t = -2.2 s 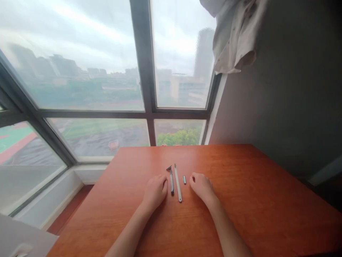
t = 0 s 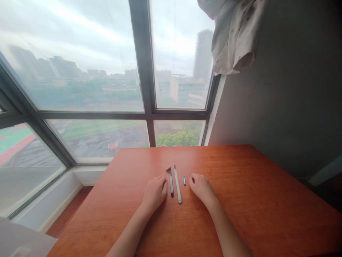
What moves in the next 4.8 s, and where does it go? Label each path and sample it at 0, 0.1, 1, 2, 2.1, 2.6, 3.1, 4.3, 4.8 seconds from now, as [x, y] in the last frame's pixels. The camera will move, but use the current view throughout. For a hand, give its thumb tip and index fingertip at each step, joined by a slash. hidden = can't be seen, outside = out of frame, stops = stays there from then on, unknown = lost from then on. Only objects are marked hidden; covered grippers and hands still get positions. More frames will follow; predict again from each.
teal razor cartridge: [168, 168] [168, 168] [169, 169] [173, 165] [176, 168] [178, 176] [178, 179] [221, 186] [228, 186]
left hand: [165, 182]/[166, 188] [165, 182]/[166, 188] [174, 178]/[170, 180] [168, 177]/[169, 181] [169, 177]/[170, 183] [172, 177]/[174, 191] [172, 179]/[169, 193] [169, 175]/[168, 190] [170, 175]/[168, 190]
right hand: [193, 179]/[193, 184] [193, 179]/[193, 184] [192, 178]/[192, 183] [191, 177]/[190, 182] [187, 175]/[184, 177] [181, 182]/[177, 173] [180, 186]/[176, 175] [224, 191]/[218, 184] [234, 189]/[224, 184]

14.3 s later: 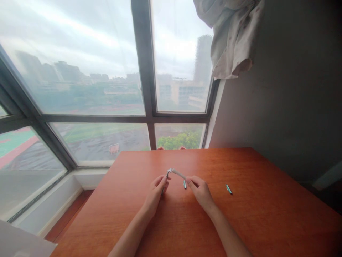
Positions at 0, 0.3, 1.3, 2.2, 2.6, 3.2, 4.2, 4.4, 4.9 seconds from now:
right hand: [187, 179]/[185, 186] [187, 180]/[185, 187] [187, 179]/[184, 187] [187, 180]/[185, 188] [188, 179]/[185, 187] [188, 180]/[185, 185] [189, 179]/[186, 179] stops

